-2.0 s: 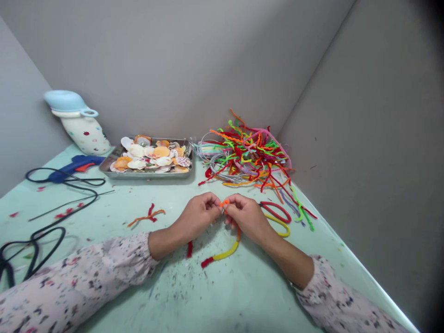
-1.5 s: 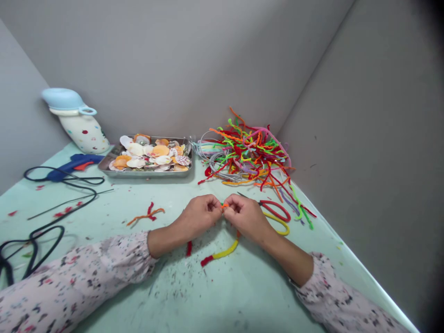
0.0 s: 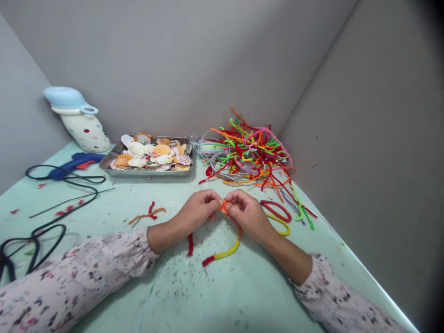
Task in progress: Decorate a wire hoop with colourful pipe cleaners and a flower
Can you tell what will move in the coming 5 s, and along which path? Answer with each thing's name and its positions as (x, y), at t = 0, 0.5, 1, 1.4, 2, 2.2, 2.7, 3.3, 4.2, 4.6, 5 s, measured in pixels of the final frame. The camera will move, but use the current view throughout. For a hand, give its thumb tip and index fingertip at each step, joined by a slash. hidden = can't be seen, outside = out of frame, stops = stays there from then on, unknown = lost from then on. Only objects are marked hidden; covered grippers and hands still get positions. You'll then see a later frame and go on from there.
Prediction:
right hand: (227, 207)/(226, 202) (225, 208)/(225, 205) (228, 203)/(227, 206) (227, 203)/(226, 206) (229, 206)/(228, 205) (227, 204)/(226, 202) (227, 203)/(226, 204) (227, 207)/(225, 208) stops

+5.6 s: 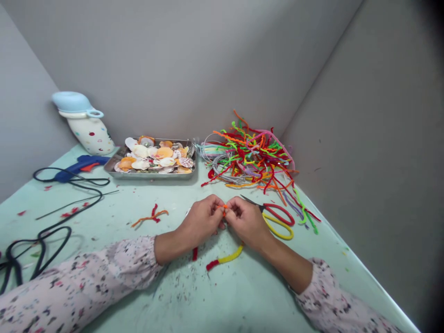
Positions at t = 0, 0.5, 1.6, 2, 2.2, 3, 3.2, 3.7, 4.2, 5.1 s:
left hand: (224, 208)/(226, 211) (223, 208)/(224, 210) (225, 202)/(221, 201) (222, 207)/(224, 205) (221, 209)/(223, 208) (223, 210)/(224, 212) stops

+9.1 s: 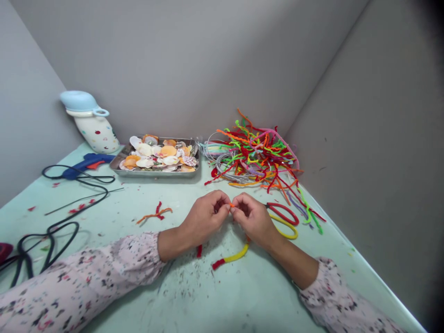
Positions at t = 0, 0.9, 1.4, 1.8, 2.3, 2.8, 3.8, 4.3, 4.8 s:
left hand: (226, 207)/(230, 209) (225, 205)/(228, 209) (226, 206)/(228, 212) (229, 210)/(229, 211) (229, 212)/(229, 213) (226, 209)/(228, 209) (230, 207)/(231, 200) (226, 204)/(232, 197) (229, 204)/(234, 206)
right hand: (233, 209)/(233, 209) (230, 209)/(230, 210) (232, 214)/(230, 213) (232, 211)/(233, 212) (234, 214)/(232, 213) (233, 209)/(231, 209) (236, 201)/(235, 204) stops

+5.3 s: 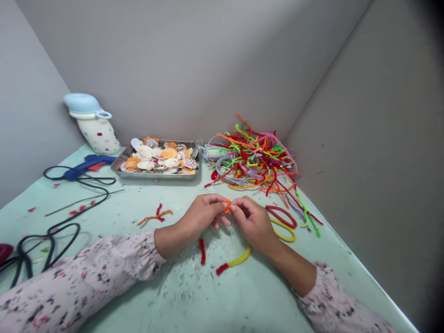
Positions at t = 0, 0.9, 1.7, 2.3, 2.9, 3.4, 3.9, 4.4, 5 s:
left hand: (231, 205)/(232, 207) (232, 215)/(232, 217) (232, 205)/(231, 209) (228, 204)/(229, 210) (232, 203)/(232, 207) (230, 202)/(232, 204) (228, 204)/(230, 206) (230, 205)/(233, 206) (235, 210)/(234, 215)

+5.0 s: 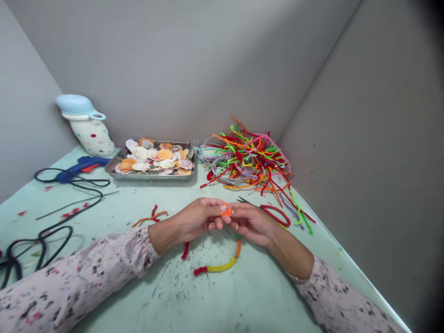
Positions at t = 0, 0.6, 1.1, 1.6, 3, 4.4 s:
multicoloured pipe-cleaner hoop with orange flower: (227, 214) (222, 203) (223, 206) (222, 209) (223, 208) (224, 215)
left hand: (230, 209)/(229, 214) (223, 200)/(223, 203) (226, 207)/(228, 208) (223, 212)/(227, 213) (226, 209)/(227, 209) (221, 215)/(224, 214)
right hand: (230, 214)/(227, 215) (233, 201)/(232, 202) (231, 204)/(230, 209) (229, 207)/(227, 216) (229, 204)/(228, 206) (226, 207)/(226, 215)

